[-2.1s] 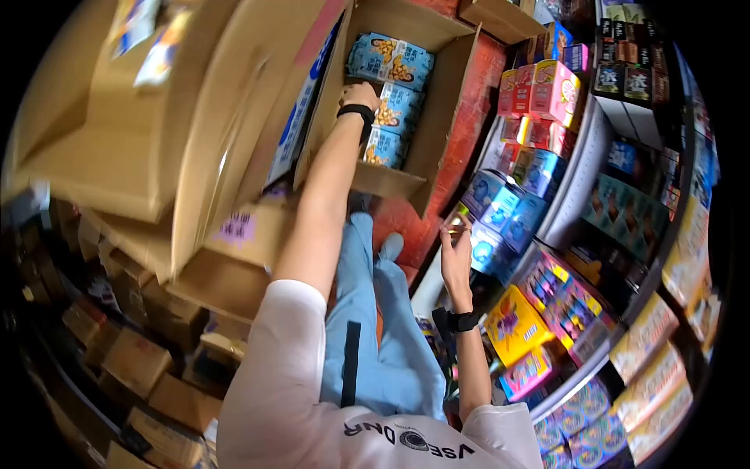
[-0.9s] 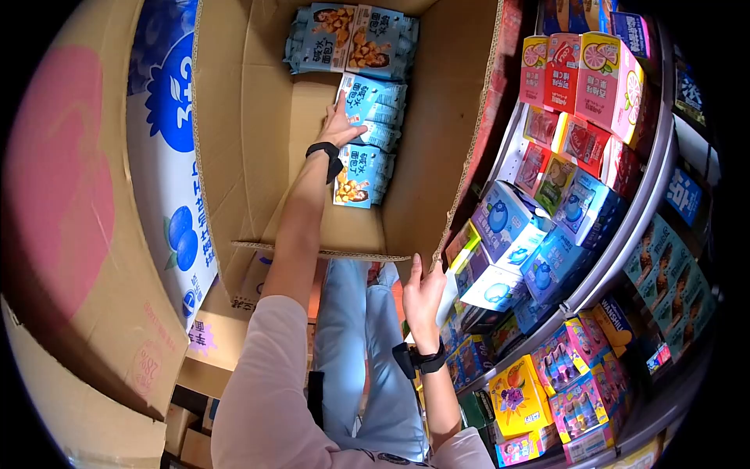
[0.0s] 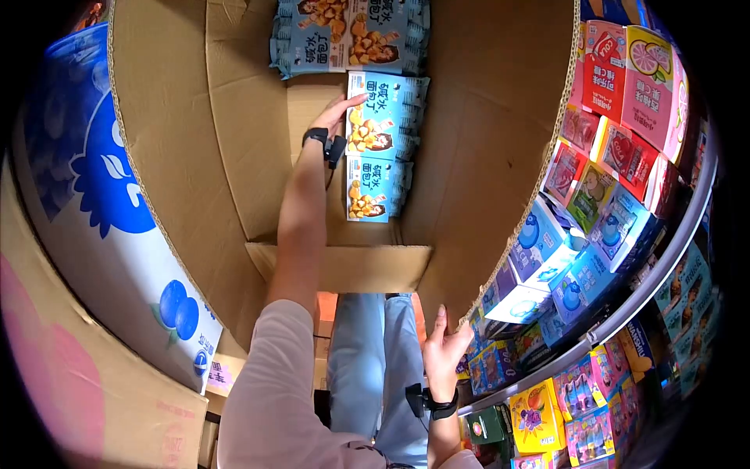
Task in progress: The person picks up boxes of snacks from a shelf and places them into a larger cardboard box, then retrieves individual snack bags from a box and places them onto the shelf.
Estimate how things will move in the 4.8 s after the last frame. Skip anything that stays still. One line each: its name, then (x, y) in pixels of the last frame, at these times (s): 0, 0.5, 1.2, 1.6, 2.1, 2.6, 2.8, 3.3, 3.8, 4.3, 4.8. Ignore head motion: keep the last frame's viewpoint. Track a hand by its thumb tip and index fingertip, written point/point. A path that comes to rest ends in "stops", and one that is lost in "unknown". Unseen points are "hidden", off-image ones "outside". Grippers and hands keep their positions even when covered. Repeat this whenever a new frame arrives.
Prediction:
left hand: (364, 97)/(365, 98) (361, 95)/(356, 91) (351, 91)/(373, 99) (300, 99)/(340, 85) unknown

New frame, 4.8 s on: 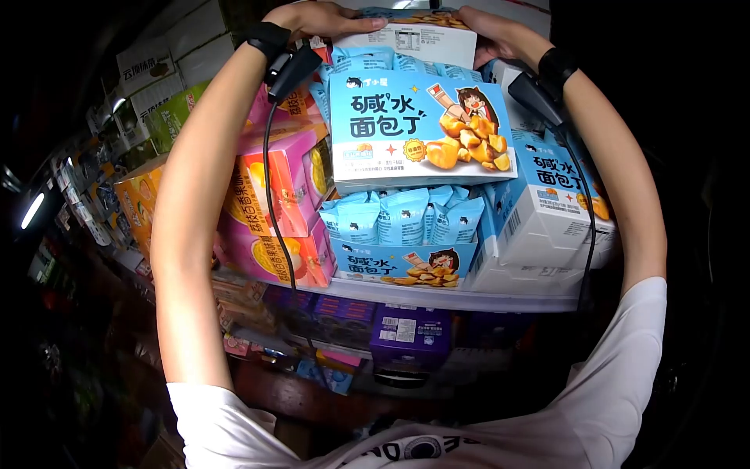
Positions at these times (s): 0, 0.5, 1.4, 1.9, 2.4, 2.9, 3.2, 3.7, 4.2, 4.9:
blue display box of bread snack bags: (410, 38) (448, 47) hidden hidden hidden hidden hidden hidden hidden hidden
left hand: (386, 26)/(364, 30) (377, 35)/(367, 13) outside (520, 460)/(541, 466) (276, 426)/(271, 418) (141, 465)/(135, 463) (112, 425)/(111, 423) (112, 423)/(113, 427) (221, 421)/(225, 423) (293, 425)/(283, 438)
right hand: (458, 13)/(444, 28) (443, 25)/(453, 21) (507, 404)/(498, 397) (487, 409)/(488, 406) (352, 433)/(356, 435) (247, 429)/(246, 433) (209, 410)/(208, 413) (123, 342)/(117, 337) (198, 397)/(195, 392) (279, 425)/(281, 424)

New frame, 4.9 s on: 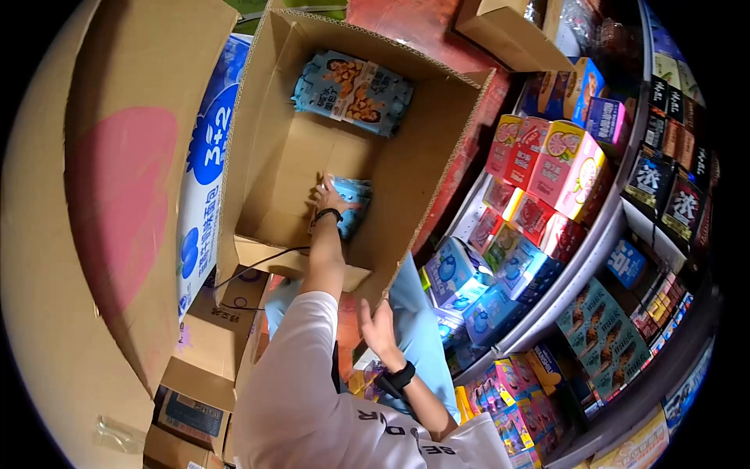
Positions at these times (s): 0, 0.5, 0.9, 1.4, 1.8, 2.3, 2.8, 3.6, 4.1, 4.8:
blue display box of bread snack bags: (349, 202) (344, 210) (340, 213) (338, 213) (333, 211) (342, 178) outside outside hidden hidden
left hand: (356, 208)/(321, 172) (336, 208)/(337, 175) (345, 209)/(349, 184) (335, 218)/(359, 188) (326, 224)/(343, 196) (326, 209)/(308, 162) outside unknown
right hand: (365, 300)/(368, 290) (366, 303)/(365, 299) (366, 307)/(366, 303) (368, 304)/(369, 299) (372, 304)/(375, 289) (374, 342)/(416, 309) outside outside unknown

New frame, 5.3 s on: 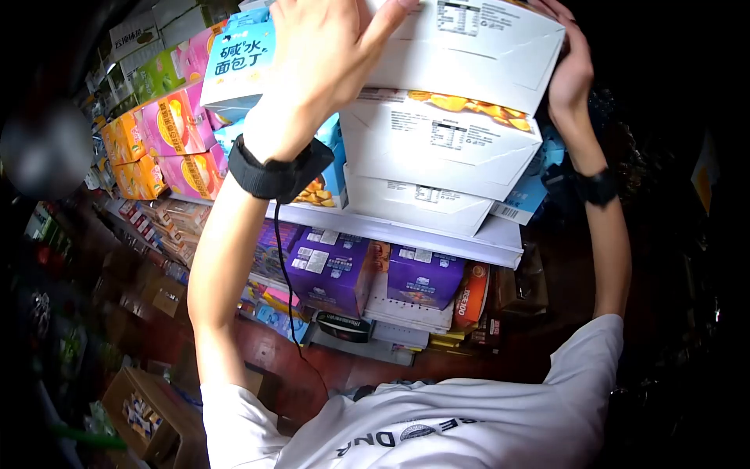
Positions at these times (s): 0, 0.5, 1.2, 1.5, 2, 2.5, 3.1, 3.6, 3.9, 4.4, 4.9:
blue display box of bread snack bags: (457, 47) (451, 72) stops
left hand: (377, 15)/outside (448, 200)/(455, 133) (411, 247)/(418, 194) (265, 454)/(248, 467) (241, 411)/(246, 411) outside outside outside (293, 369)/(298, 354) (219, 384)/(220, 384) (209, 381)/(213, 385)
right hand: (563, 15)/outside (506, 153)/(603, 74) (496, 168)/(561, 96) (552, 279)/(634, 229) (397, 362)/(393, 367) (388, 419)/(387, 415) (473, 389)/(482, 385) (473, 372)/(483, 364) (392, 366)/(392, 349) (266, 388)/(254, 380) (207, 354)/(204, 347)

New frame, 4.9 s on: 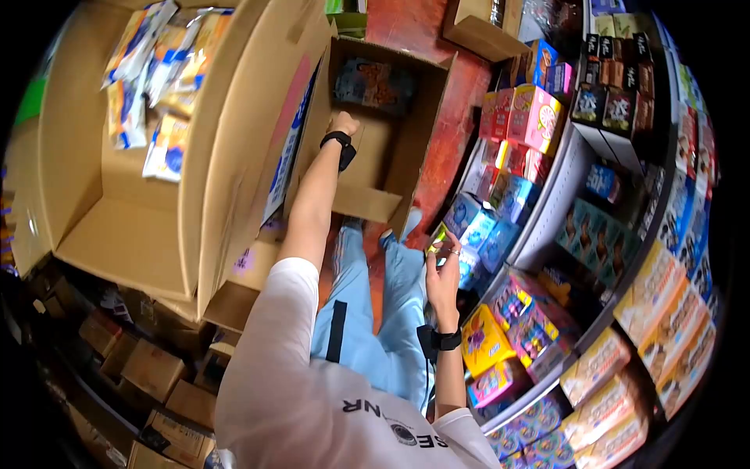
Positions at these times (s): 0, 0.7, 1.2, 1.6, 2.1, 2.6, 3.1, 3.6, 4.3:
blue display box of bread snack bags: (356, 82) (359, 73) (356, 78) (357, 79) (360, 79) (356, 91) (448, 237) outside hidden
left hand: (354, 121)/(347, 124) (365, 80)/(335, 82) (358, 89)/(353, 85) (365, 91)/(357, 87) (371, 96)/(350, 90) (373, 117)/(341, 107) (394, 314)/(403, 283) outside unknown
right hand: (431, 252)/(448, 231) (409, 159)/(409, 159) (412, 163)/(410, 163) (411, 164)/(411, 162) (414, 163)/(412, 161) (422, 165)/(448, 148) (501, 345)/(589, 296) outside unknown

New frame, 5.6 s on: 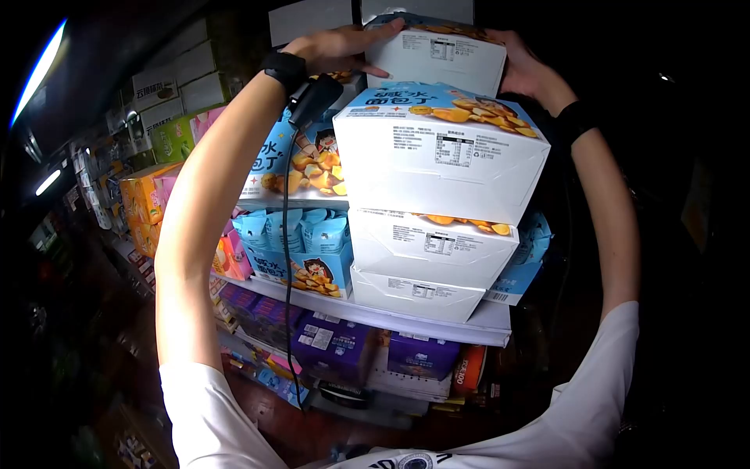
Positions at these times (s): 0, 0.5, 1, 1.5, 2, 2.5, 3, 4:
blue display box of bread snack bags: (436, 56) (435, 64) (428, 79) hidden hidden hidden hidden hidden
left hand: (404, 32)/(397, 42) (401, 32)/(375, 30) (337, 6)/(325, 12) (291, 416)/(307, 409) (127, 388)/(126, 380) (202, 418)/(198, 421) (216, 413)/(207, 417) (215, 422)/(212, 428)
right hand: (486, 22)/(467, 42) (489, 28)/(461, 45) (552, 74)/(535, 57) (405, 423)/(425, 422) (253, 418)/(260, 418) (215, 405)/(216, 404) (221, 416)/(221, 401) (224, 417)/(226, 416)

